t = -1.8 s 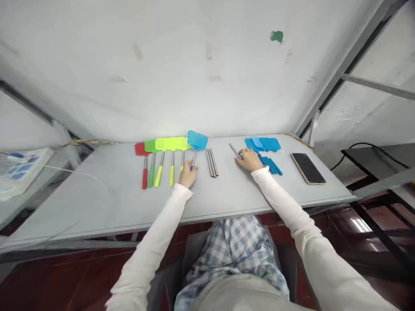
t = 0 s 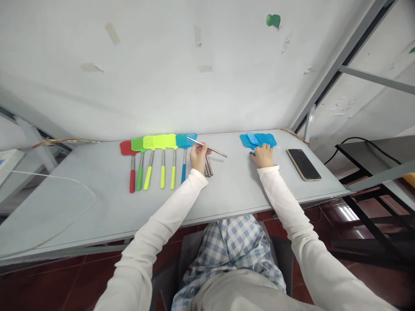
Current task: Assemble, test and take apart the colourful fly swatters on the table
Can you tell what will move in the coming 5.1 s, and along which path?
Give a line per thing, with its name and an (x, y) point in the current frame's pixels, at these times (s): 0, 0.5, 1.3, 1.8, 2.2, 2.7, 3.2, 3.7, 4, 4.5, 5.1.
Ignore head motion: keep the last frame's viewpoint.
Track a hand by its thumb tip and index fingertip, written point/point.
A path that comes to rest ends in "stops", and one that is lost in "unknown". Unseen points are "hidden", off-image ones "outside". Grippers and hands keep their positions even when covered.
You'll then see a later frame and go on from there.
metal rod: (207, 147) (208, 148) (209, 148) (214, 150) (199, 140) (211, 144) (214, 147) (217, 149) (216, 148) (215, 150) (214, 151)
blue handle grip: (254, 155) (237, 156) (233, 154) (230, 157) (207, 162) (198, 155) (199, 156) hidden hidden hidden hidden
blue swatter head: (247, 141) (247, 141) (247, 141) (247, 141) (247, 140) (241, 144) (238, 145) (241, 130) stops
left hand: (208, 142)/(205, 145) (207, 143)/(203, 145) (212, 145)/(208, 147) (224, 151)/(221, 151) (206, 141)/(204, 145) (209, 150)/(208, 149) (210, 152)/(210, 149) (213, 154)/(213, 151) (212, 153)/(212, 150) (212, 154)/(213, 151) (212, 153)/(215, 153)
right hand: (252, 154)/(254, 153) (234, 158)/(233, 156) (229, 156)/(229, 154) (226, 155)/(226, 154) (243, 145)/(247, 141) (241, 149)/(240, 149) (237, 149)/(241, 145) (245, 134)/(245, 133) (245, 133)/(246, 131) (244, 134)/(245, 131) (241, 136)/(241, 132)

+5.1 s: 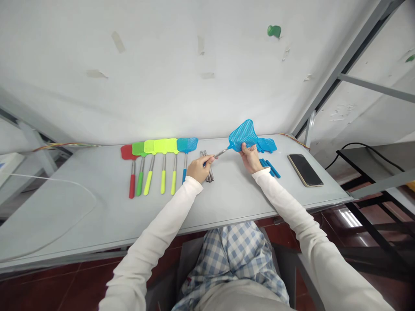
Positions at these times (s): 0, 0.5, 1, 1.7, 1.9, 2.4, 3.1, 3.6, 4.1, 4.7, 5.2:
metal rod: (215, 156) (198, 150) (197, 154) (195, 159) stops
blue handle grip: hidden (191, 168) (192, 171) (192, 176) stops
blue swatter head: (243, 136) (209, 122) (204, 132) (198, 145) stops
metal rod: (207, 176) (207, 176) (208, 167) (221, 162) (222, 163) (225, 162) (216, 157) (215, 157) (212, 157) (191, 145) (224, 154)
blue handle grip: (265, 165) (265, 165) (265, 165) (265, 165) (265, 165) (265, 165) (259, 167) (242, 156) (228, 153) (208, 162) (195, 165)
metal rod: (209, 175) (209, 175) (210, 164) (222, 160) (223, 160) (225, 162) (227, 164) stops
metal rod: (211, 174) (211, 174) (213, 165) (225, 163) (228, 164) (235, 168) stops
left hand: (213, 158)/(216, 158) (198, 159)/(199, 156) unknown
right hand: (242, 142)/(242, 137) (219, 162)/(220, 159) (217, 165)/(218, 159) (223, 163)/(223, 160) (225, 161)/(225, 160) (227, 163)/(229, 163) (258, 169)/(254, 163) (244, 157)/(237, 155) (232, 153)/(225, 152) (252, 147)/(255, 143) (255, 138)/(253, 137)

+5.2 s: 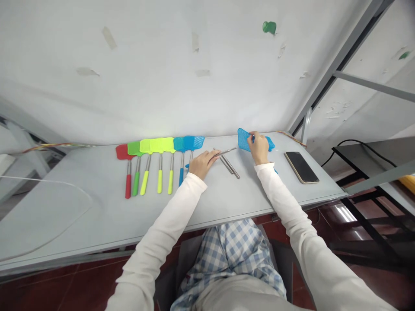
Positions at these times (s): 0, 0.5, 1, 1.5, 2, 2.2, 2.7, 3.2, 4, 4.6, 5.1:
metal rod: (220, 153) (221, 151) (220, 148) (221, 150) (220, 153) (214, 153) (202, 159) stops
blue handle grip: (192, 164) (192, 166) (191, 166) (198, 172) (204, 179) (207, 181) (203, 180) (201, 178) (197, 173) stops
blue swatter head: (246, 140) (238, 132) (243, 129) (245, 130) (242, 130) (221, 129) (201, 144) stops
metal rod: (224, 162) (224, 162) (224, 162) (224, 162) (224, 162) (224, 162) (226, 155) (231, 154) (219, 156) (215, 154) (214, 151)
blue handle grip: (266, 167) (266, 167) (266, 167) (266, 167) (266, 167) (266, 167) (266, 167) (266, 167) (263, 163) (243, 157) (230, 154)
left hand: (218, 157)/(218, 152) (216, 156)/(216, 150) (215, 155)/(215, 147) (216, 156)/(218, 149) (219, 155)/(221, 153) (213, 160)/(216, 156) (206, 169)/(204, 158) (209, 171)/(212, 158) (219, 151)/(220, 154) (213, 150)/(215, 152) (219, 150)/(223, 150)
right hand: (252, 136)/(250, 135) (240, 140)/(245, 139) (238, 142)/(246, 143) (237, 143)/(248, 146) (237, 142)/(243, 143) (225, 152)/(228, 150) (228, 161)/(229, 156) (235, 159)/(233, 157) (263, 164)/(266, 162) (244, 156)/(243, 156) (231, 154)/(231, 154)

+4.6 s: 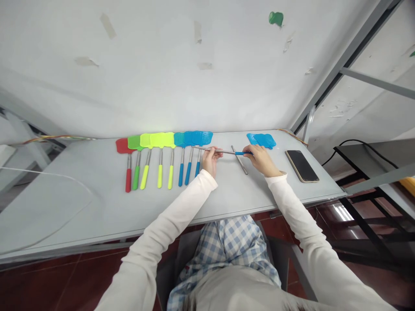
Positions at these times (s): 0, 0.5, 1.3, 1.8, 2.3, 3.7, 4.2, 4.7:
metal rod: (216, 150) (215, 148) (227, 146) (227, 147) (227, 145) (211, 154) (208, 152) (208, 151)
blue handle grip: (244, 154) (230, 150) (205, 159) hidden hidden (213, 178) hidden hidden
blue swatter head: (268, 141) (268, 141) (265, 134) (247, 123) (250, 123) (208, 134) (210, 138) (211, 137)
metal rod: (240, 161) (240, 161) (240, 161) (240, 161) (240, 161) (238, 160) (236, 154) (223, 150)
left hand: (214, 146)/(215, 149) (220, 146)/(224, 146) (224, 151)/(224, 146) (225, 152)/(225, 149) (224, 151)/(224, 148) (217, 170)/(210, 153) (215, 163)/(216, 151) (229, 153)/(224, 149)
right hand: (245, 153)/(244, 153) (232, 151)/(232, 151) (266, 139)/(264, 139) (247, 132)/(251, 135) (247, 134)/(253, 136) (236, 157)/(237, 155) (235, 149)/(236, 149) (249, 153)/(251, 147)

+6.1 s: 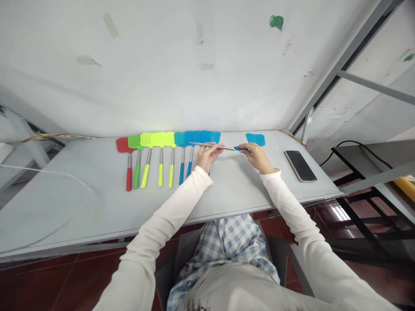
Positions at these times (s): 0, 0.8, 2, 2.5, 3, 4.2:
blue handle grip: (243, 149) (228, 152) (192, 153) (191, 154) (192, 157) (221, 174)
blue swatter head: (255, 139) (255, 139) (248, 132) (248, 132) (249, 133) (215, 139)
left hand: (217, 145)/(214, 144) (222, 146)/(220, 146) (215, 150)/(217, 146) (213, 149)/(216, 144) (214, 151)/(218, 146) (223, 167)/(218, 152)
right hand: (241, 150)/(236, 148) (228, 151)/(223, 150) (248, 136)/(249, 137) (246, 139)/(247, 137) (245, 140)/(246, 137) (288, 166)/(308, 162)

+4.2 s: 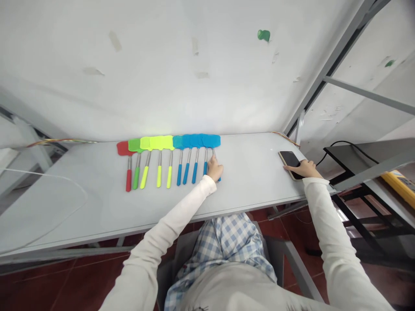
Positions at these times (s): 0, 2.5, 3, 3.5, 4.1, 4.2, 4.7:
metal rod: (214, 155) (216, 154) (216, 154) (217, 154) (223, 154) (222, 154) (215, 147)
blue handle grip: (218, 175) hidden hidden (218, 175) (192, 161) (189, 160) (186, 159)
blue swatter head: (211, 141) (216, 141) (216, 141) (216, 140) (244, 149) (241, 150) (237, 139)
left hand: (220, 168)/(215, 154) (220, 169)/(220, 161) (220, 170)/(220, 161) (220, 164)/(217, 155) (215, 158)/(223, 153) (213, 157)/(221, 153) (209, 152)/(213, 147)
right hand: (283, 166)/(302, 162) (313, 161)/(305, 163) (310, 164)/(304, 167) unknown

